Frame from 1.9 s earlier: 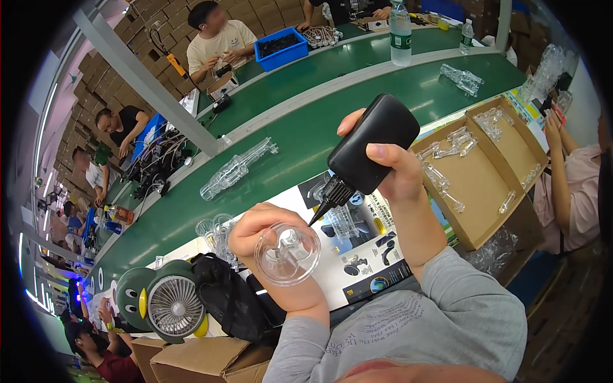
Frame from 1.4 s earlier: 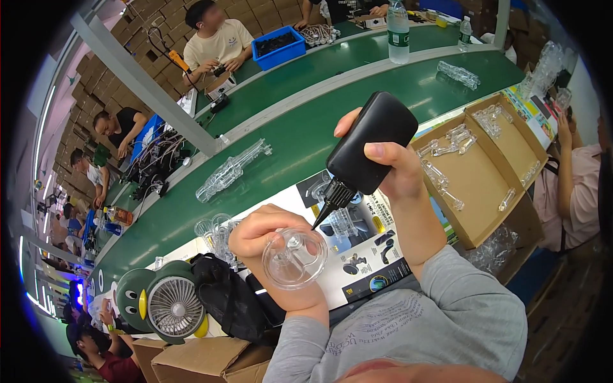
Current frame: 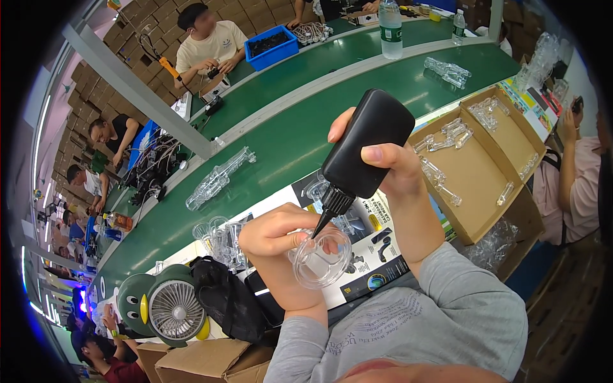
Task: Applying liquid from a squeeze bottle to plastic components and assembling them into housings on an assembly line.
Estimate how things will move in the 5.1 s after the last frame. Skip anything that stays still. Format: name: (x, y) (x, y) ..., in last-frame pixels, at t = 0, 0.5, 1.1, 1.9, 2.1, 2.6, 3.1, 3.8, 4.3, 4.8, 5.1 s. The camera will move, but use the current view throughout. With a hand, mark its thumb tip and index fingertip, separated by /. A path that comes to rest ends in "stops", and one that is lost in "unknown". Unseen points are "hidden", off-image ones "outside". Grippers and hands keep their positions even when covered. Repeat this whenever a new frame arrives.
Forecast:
black squeeze bottle: (367, 146) (360, 135) (343, 165) (347, 174) stops
clear plastic insert with round flange: (320, 257) (297, 240) (234, 187) (328, 157) (314, 114) (433, 67) (441, 69) (355, 42) (296, 133) (297, 187) (296, 164)
clear plastic rocket-shaped housing: (447, 72) (447, 72) (447, 72) (447, 72) (447, 72) (447, 72) (468, 59) (373, 36) (256, 123) (226, 172) (217, 200)
left hand: (307, 240)/(336, 235) (282, 232)/(301, 214) (213, 186)/(227, 164) (325, 162)/(307, 141) (287, 148)/(258, 123) (257, 150)/(245, 129) (262, 153)/(250, 131) (259, 144)/(262, 125) (213, 157)/(240, 138) (183, 198)/(197, 173) (164, 222)/(176, 195)
right hand: (367, 151)/(343, 122) (358, 137)/(336, 104) (348, 171)/(334, 155) (324, 186)/(320, 139) (319, 127)/(316, 106) (418, 62)/(422, 66) (429, 67)/(432, 69) (342, 57)/(347, 50) (302, 167)/(297, 130) (326, 201)/(293, 169) (325, 191)/(293, 130)

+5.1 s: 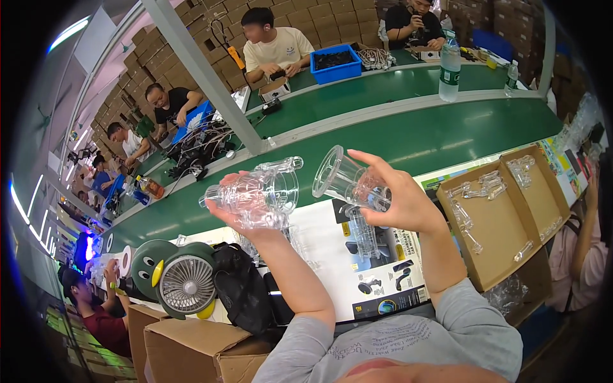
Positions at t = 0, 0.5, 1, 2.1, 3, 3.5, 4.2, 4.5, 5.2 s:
clear plastic insert with round flange: (349, 181) (335, 218) (335, 219) (329, 240) (318, 291) (317, 300) (318, 287) (323, 300) (316, 296)
clear plastic rocket-shaped housing: (259, 195) (255, 210) (259, 213) (251, 245) (248, 317) (263, 325) (258, 312) (271, 325) (270, 322)
left hand: (207, 200)/(225, 180) (205, 218)/(214, 189) (204, 225)/(208, 188) (189, 279)/(184, 223) (221, 311)/(204, 297) (184, 367)/(166, 345) (194, 369)/(166, 314) (190, 364)/(178, 352) (203, 361)/(199, 356)
right hand: (367, 211)/(354, 151) (359, 244)/(331, 193) (361, 244)/(331, 195) (347, 255)/(327, 218) (329, 296)/(311, 271) (331, 293)/(313, 276) (328, 283)/(312, 268) (329, 289)/(309, 275) (326, 294)/(306, 280)

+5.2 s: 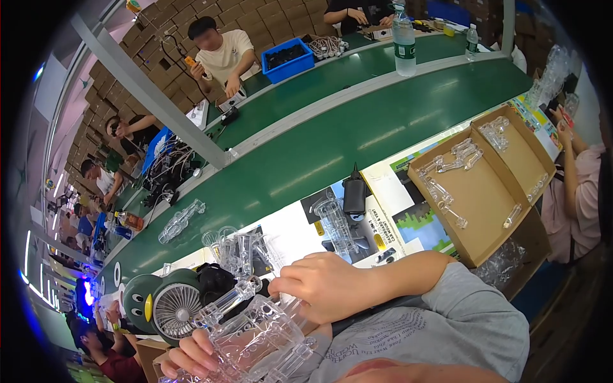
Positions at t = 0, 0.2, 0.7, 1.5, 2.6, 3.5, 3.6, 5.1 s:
black squeeze bottle: (354, 194) (354, 194) (354, 194) (354, 194) (354, 194) (354, 194) (354, 194) (342, 158)
clear plastic insert with round flange: (290, 308) (291, 310) (294, 317) (308, 171) (300, 162) (314, 152) stops
clear plastic rocket-shaped housing: (249, 342) (251, 342) (263, 349) (256, 175) (271, 170) stops
clear plastic insert with round flange: (334, 225) (334, 225) (334, 225) (334, 225) (334, 225) (317, 201) (312, 199) (257, 191)
left hand: outside outside/(188, 382) outside (162, 296)/(148, 292) (162, 300)/(159, 304) (265, 201)/(243, 181) (277, 198)/(251, 177) (270, 203)/(253, 183)
right hand: (304, 302)/(280, 292) (303, 302)/(278, 291) (305, 305)/(287, 295) (319, 179)/(310, 159) (311, 165)/(301, 151) (317, 182)/(307, 174) (313, 177)/(304, 169) (340, 171)/(329, 140)

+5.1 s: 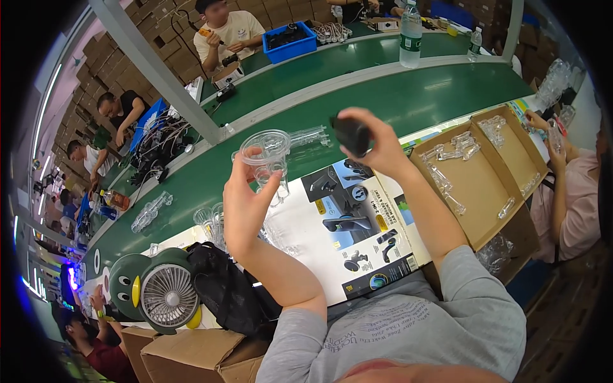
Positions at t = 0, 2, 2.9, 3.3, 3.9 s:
black squeeze bottle: (351, 135) hidden (394, 120) stops
clear plastic insert with round flange: (268, 159) (285, 158) (288, 161) (288, 158) (290, 170)
left hand: (278, 174)/(261, 153) (296, 179)/(276, 151) (292, 181)/(270, 147) (279, 171)/(270, 139) (277, 176)/(273, 147)

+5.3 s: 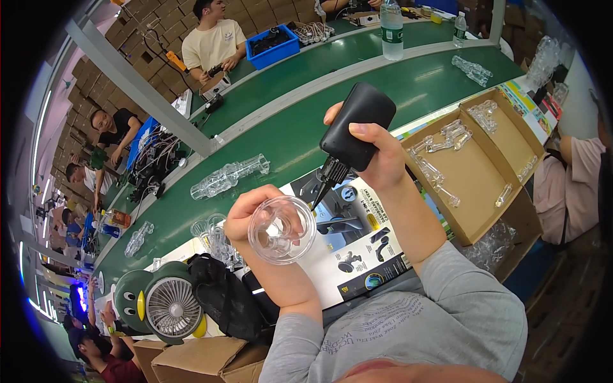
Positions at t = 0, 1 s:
clear plastic insert with round flange: (282, 230) (295, 248)
left hand: (258, 213)/(284, 206) (283, 229)/(300, 233)
right hand: (356, 126)/(340, 108) (354, 138)/(331, 123)

